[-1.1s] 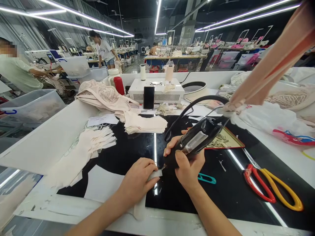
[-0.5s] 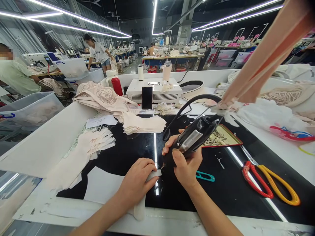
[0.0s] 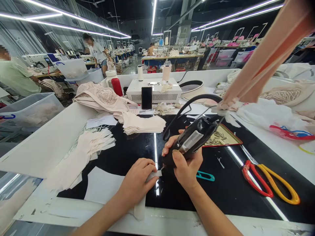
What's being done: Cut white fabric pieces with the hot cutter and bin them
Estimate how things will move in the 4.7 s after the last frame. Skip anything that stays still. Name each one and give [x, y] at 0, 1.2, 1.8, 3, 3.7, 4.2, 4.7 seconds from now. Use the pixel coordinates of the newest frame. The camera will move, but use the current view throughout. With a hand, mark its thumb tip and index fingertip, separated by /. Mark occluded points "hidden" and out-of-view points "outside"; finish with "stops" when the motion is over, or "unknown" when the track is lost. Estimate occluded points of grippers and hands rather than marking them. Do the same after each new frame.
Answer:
black handheld hot cutter: [191, 139] [190, 142] [195, 142] [195, 143] [193, 146] [193, 148] [194, 149]
left hand: [154, 176]/[156, 174] [154, 178]/[160, 176] [154, 178]/[161, 176] [148, 181]/[155, 180] [147, 184]/[155, 182] [148, 184]/[155, 186] [148, 184]/[156, 185]
right hand: [170, 149]/[180, 135] [168, 150]/[179, 140] [172, 150]/[181, 140] [172, 154]/[182, 139] stops

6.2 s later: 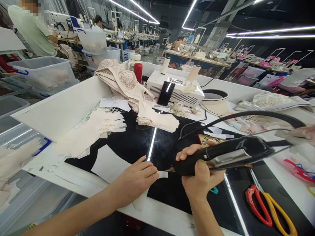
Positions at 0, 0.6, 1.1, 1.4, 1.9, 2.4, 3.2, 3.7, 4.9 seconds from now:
black handheld hot cutter: [220, 156] [223, 161] [222, 164] [227, 165] [231, 172] [238, 180] [238, 191] [219, 168] [207, 168]
white fabric piece: [121, 170] [121, 170] [120, 170] [121, 170] [122, 172] [125, 171] [127, 173] [129, 172] [128, 169]
left hand: [151, 178]/[160, 177] [150, 177]/[160, 177] [150, 178]/[162, 177] [151, 177]/[160, 177] [138, 179]/[152, 172] [136, 181]/[149, 178] [161, 212]/[159, 183] [161, 213]/[159, 184] [150, 209]/[153, 185]
right hand: [197, 157]/[208, 145] [198, 164]/[207, 148] [196, 166]/[206, 150] [201, 167]/[211, 151] [197, 171]/[212, 157] [198, 177]/[217, 162] [198, 187]/[214, 168] [197, 168]/[208, 151] [180, 172]/[192, 153]

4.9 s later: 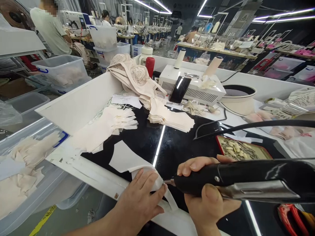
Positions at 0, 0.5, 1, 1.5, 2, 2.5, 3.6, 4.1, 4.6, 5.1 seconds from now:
black handheld hot cutter: [244, 180] [232, 169] [225, 160] [261, 178] [294, 199] [283, 200] [277, 200] [270, 200] [260, 197] [263, 179]
white fabric piece: [139, 167] [138, 166] [138, 166] [148, 175] [157, 175] [152, 173] [145, 173] [141, 173] [139, 173] [141, 171]
left hand: [161, 209]/[165, 186] [159, 210]/[166, 185] [162, 208]/[167, 186] [133, 172]/[150, 169] [152, 177]/[151, 180] [175, 193]/[179, 197] [171, 188]/[176, 187] [168, 188]/[174, 187] [165, 187]/[172, 187] [163, 187]/[172, 186]
right hand: [206, 180]/[220, 159] [198, 168]/[210, 151] [191, 162]/[204, 146] [228, 178]/[236, 155] [259, 196]/[267, 171] [248, 200]/[255, 171] [247, 201]/[257, 173] [249, 205]/[254, 174] [242, 204]/[249, 173] [231, 177]/[243, 159]

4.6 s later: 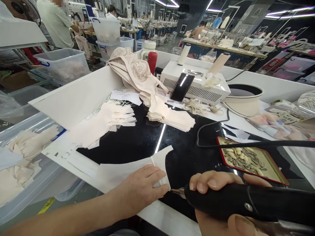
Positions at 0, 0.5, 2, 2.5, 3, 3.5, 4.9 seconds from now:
black handheld hot cutter: [258, 206] [264, 188] [268, 190] [274, 192] [272, 189] [269, 191] [232, 159]
white fabric piece: [134, 170] [136, 168] [153, 190] [148, 187] [149, 188] [148, 190] [151, 190]
left hand: [159, 186]/[167, 186] [158, 185]/[167, 186] [154, 174]/[164, 176] [151, 170]/[160, 172] [151, 187]/[161, 179] [149, 185]/[161, 181] [153, 192]/[160, 181]
right hand: [238, 213]/[248, 179] [228, 183]/[243, 163] [219, 187]/[233, 163] [216, 187]/[230, 166] [216, 187]/[230, 163] [212, 187]/[230, 166] [197, 158]/[212, 145]

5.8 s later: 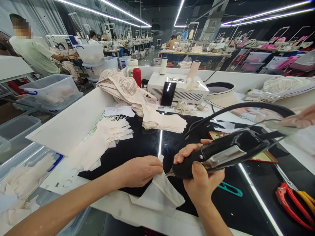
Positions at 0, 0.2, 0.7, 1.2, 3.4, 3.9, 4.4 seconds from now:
black handheld hot cutter: [219, 153] [217, 154] [199, 150] [194, 147] hidden hidden hidden
white fabric piece: [157, 195] [158, 197] [156, 199] [157, 200] [150, 196] [139, 177] [143, 155]
left hand: [155, 172]/[164, 176] [153, 172]/[162, 177] [152, 174]/[161, 179] [153, 174]/[161, 178] [152, 180]/[150, 173] [135, 179]/[138, 175] [137, 143]/[133, 146]
right hand: [191, 158]/[202, 144] [192, 160]/[202, 144] [189, 154]/[200, 140] [185, 149]/[196, 137] unknown

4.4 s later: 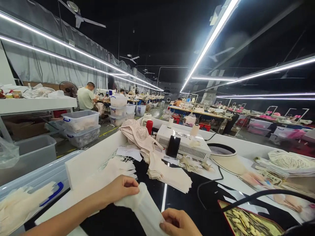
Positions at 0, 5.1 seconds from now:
white fabric piece: [145, 210] [115, 216]
left hand: [143, 191]/[138, 194] [135, 192]/[124, 203]
right hand: [159, 224]/[161, 227] outside/[139, 221]

